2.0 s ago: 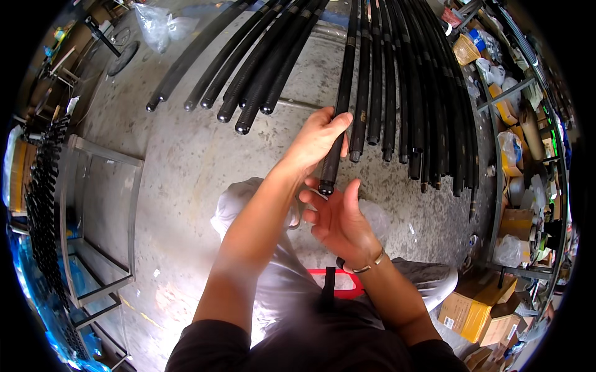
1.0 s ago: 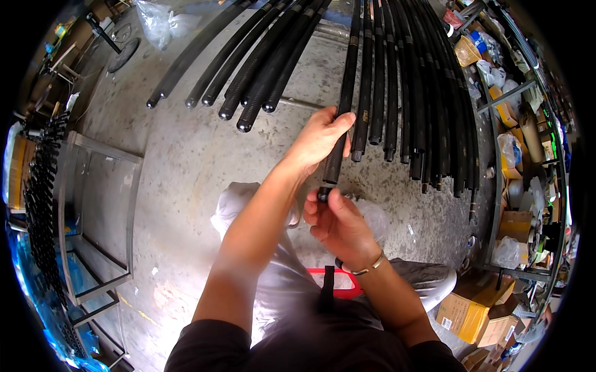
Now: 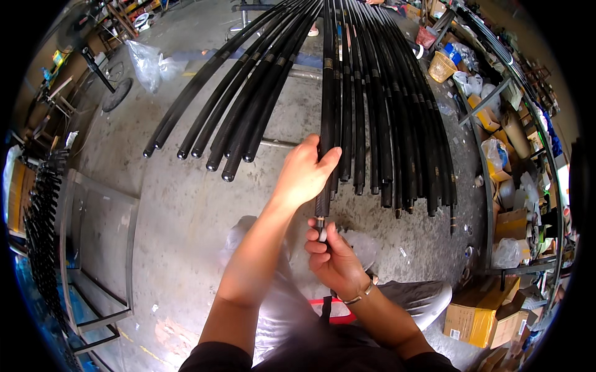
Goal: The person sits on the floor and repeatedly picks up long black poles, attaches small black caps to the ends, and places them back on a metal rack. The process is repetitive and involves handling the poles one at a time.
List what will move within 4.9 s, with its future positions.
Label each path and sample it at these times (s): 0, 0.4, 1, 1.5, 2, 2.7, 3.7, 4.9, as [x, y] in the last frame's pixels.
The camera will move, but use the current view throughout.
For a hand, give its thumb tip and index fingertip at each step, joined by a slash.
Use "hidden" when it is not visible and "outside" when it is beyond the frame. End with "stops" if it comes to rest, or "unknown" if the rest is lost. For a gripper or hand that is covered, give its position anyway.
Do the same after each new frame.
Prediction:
long black pole: [328, 100] [342, 94] [343, 112] stops
long black pole: [277, 86] [277, 86] [277, 86] [304, 108] [303, 117] [310, 118] [311, 122] [312, 124]
small black end cap: [313, 238] [313, 237] [313, 236] [303, 232] [297, 232] [306, 230] [302, 233] [302, 234]
small black end cap: [248, 159] [248, 159] [248, 159] [287, 202] [290, 211] [299, 212] [299, 215] [297, 216]
left hand: [336, 150]/[320, 156] [355, 122]/[330, 138] [251, 137]/[261, 131] [297, 144]/[310, 162] [314, 152]/[315, 168] [319, 154]/[322, 172] [322, 156]/[321, 170] [323, 157]/[320, 171]
right hand: [332, 224]/[310, 221] [341, 219]/[324, 214] [316, 215]/[301, 215] [316, 201]/[283, 212] [312, 205]/[285, 212] [317, 203]/[294, 212] [325, 205]/[295, 215] [324, 204]/[295, 215]

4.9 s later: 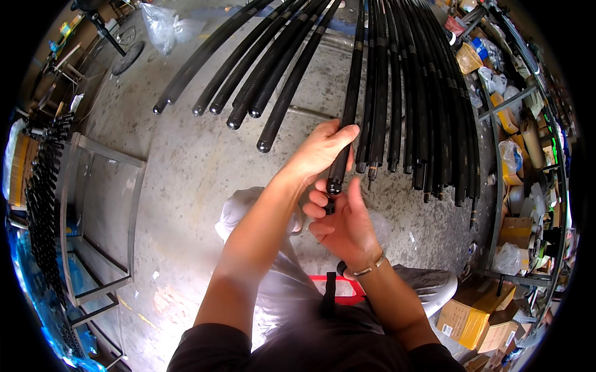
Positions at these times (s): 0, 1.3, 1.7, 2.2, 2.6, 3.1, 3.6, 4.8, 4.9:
long black pole: [353, 88] [355, 93] [356, 91] [358, 73] stops
long black pole: [297, 74] [297, 74] [297, 74] [297, 74] [300, 71] [357, 72] [365, 72] [344, 93] [344, 95]
small black end cap: [330, 207] [342, 207] [342, 205] [348, 211] [343, 219] [315, 209] hidden [329, 226] [328, 222]
small black end cap: [264, 147] [264, 147] [264, 147] [264, 147] [263, 146] [316, 184] [316, 190] [323, 190] [322, 190]
left hand: [360, 126]/[353, 141] [360, 138]/[351, 141] [362, 131]/[348, 134] [355, 87]/[356, 104] [267, 99]/[291, 99] [316, 114]/[325, 127] [336, 118]/[333, 129] [347, 121]/[342, 129] [348, 121]/[342, 127]
right hand: [357, 177]/[323, 186] [353, 182]/[327, 183] [352, 177]/[333, 181] [343, 191]/[334, 180] [345, 192]/[326, 192] [316, 170]/[286, 183] [321, 185]/[293, 193] [337, 187]/[308, 193] [336, 183]/[305, 189]

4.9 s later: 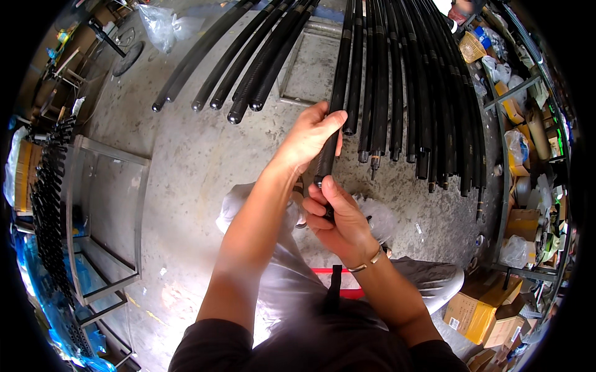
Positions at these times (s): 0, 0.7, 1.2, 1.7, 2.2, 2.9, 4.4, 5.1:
long black pole: [340, 84] [338, 85] [338, 86] [333, 84] [360, 51] [357, 51] [343, 75] [344, 78]
small black end cap: [329, 215] [330, 217] [331, 216] [324, 215] [316, 213] [313, 213] [329, 214] [331, 221]
small black end cap: [320, 181] [320, 183] [320, 184] hidden hidden hidden [322, 189] [319, 209]
left hand: [347, 111]/[341, 118] [348, 113]/[341, 119] [347, 113]/[341, 120] [340, 113]/[325, 112] [339, 115]/[332, 123] [334, 121]/[332, 126] [352, 118]/[348, 124] [352, 124]/[344, 127]
right hand: [336, 174]/[305, 181] [350, 172]/[311, 185] [355, 168]/[313, 185] [343, 171]/[305, 189] [318, 175]/[295, 184] [319, 176]/[297, 183] [341, 181]/[311, 189] [340, 186]/[313, 190]

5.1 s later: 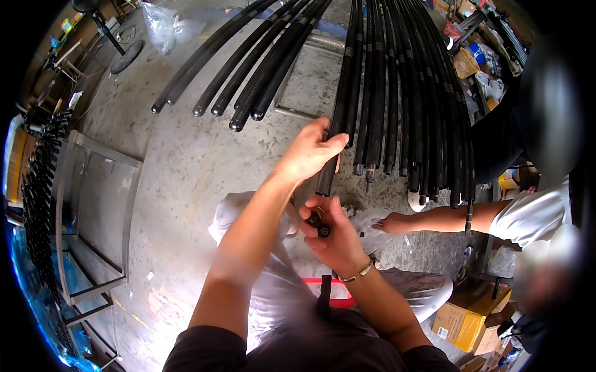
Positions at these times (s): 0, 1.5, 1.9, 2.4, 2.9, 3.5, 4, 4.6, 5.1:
long black pole: [343, 93] [350, 96] hidden hidden hidden hidden [359, 73] [359, 73] hidden
long black pole: [289, 60] [289, 60] [289, 60] [289, 60] [289, 60] [289, 60] [289, 60] [328, 44] [322, 50]
small black end cap: [324, 231] [350, 250] [364, 246] hidden hidden hidden hidden hidden hidden
small black end cap: [314, 219] [345, 242] hidden hidden hidden hidden hidden hidden hidden
small black end cap: [257, 116] [257, 116] [257, 116] [257, 116] [257, 116] [257, 116] [257, 116] [299, 122] [294, 123]
left hand: [348, 138]/[339, 140] [353, 78]/[338, 84] [340, 125]/[332, 113] [245, 241]/[239, 233] [271, 263]/[271, 263] [261, 264]/[263, 265] [205, 179]/[211, 174] [281, 116]/[297, 114] [308, 87]/[313, 89]
right hand: [334, 197]/[307, 201] [351, 234]/[345, 233] [370, 237]/[366, 237] [374, 241]/[370, 239] [335, 259]/[332, 257] [352, 253]/[355, 246] [336, 255]/[344, 245] [345, 241]/[349, 232] [322, 225]/[316, 216]

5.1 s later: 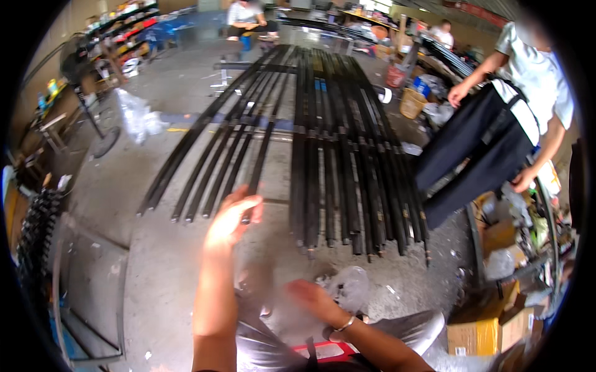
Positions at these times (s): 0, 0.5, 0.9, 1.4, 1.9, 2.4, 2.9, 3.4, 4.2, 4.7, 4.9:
long black pole: [264, 149] [271, 146] [268, 141] [233, 130] [230, 132] [236, 142] [247, 144] [253, 146] [258, 145] stops
small black end cap: [246, 220] [254, 241] [266, 265] [287, 269] [284, 272] [281, 279] [280, 279] [278, 277] [274, 282] stops
left hand: [253, 188]/[259, 187] [264, 183]/[270, 195] [260, 194]/[275, 197] [263, 188]/[264, 196] [259, 188]/[259, 198] [258, 192]/[260, 198] [263, 192]/[262, 202] [267, 192]/[265, 202] stops
right hand: [289, 296]/[283, 289] [276, 249]/[250, 257] [273, 263]/[254, 279] [283, 271]/[280, 280] [295, 265]/[275, 280] [292, 265]/[273, 279] [288, 270]/[270, 283] [284, 267]/[266, 283] [281, 269]/[263, 281] stops

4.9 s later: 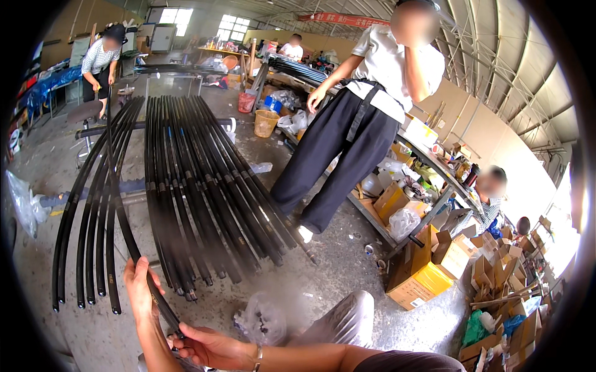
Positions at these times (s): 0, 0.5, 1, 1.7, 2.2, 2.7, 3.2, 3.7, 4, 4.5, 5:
long black pole: [120, 212] [122, 212] [115, 199] [136, 219] [140, 213] [141, 208] stops
long black pole: [110, 223] [110, 223] [110, 223] [110, 223] [110, 223] [110, 223] [121, 222] [117, 202] [91, 205] [86, 211] [91, 213]
small black end cap: [182, 335] [194, 347] [198, 344] hidden hidden [227, 341] [204, 353] [194, 356] [203, 341] stops
left hand: [143, 256]/[145, 263] [143, 257]/[144, 265] [149, 259]/[147, 263] [155, 245]/[156, 253] [152, 235]/[154, 243] [119, 270]/[129, 264] [118, 270]/[136, 271] [150, 267]/[150, 267] [142, 264]/[140, 265] [138, 265]/[136, 269] [138, 266]/[137, 270]
right hand: [184, 325]/[175, 337] [185, 328]/[170, 338] [188, 326]/[173, 333] [186, 319]/[174, 322] [197, 329]/[189, 329] [214, 328]/[207, 331] [184, 339]/[175, 347] [181, 325]/[169, 343] [187, 311]/[184, 332] [186, 308]/[179, 330] [184, 309]/[178, 331]

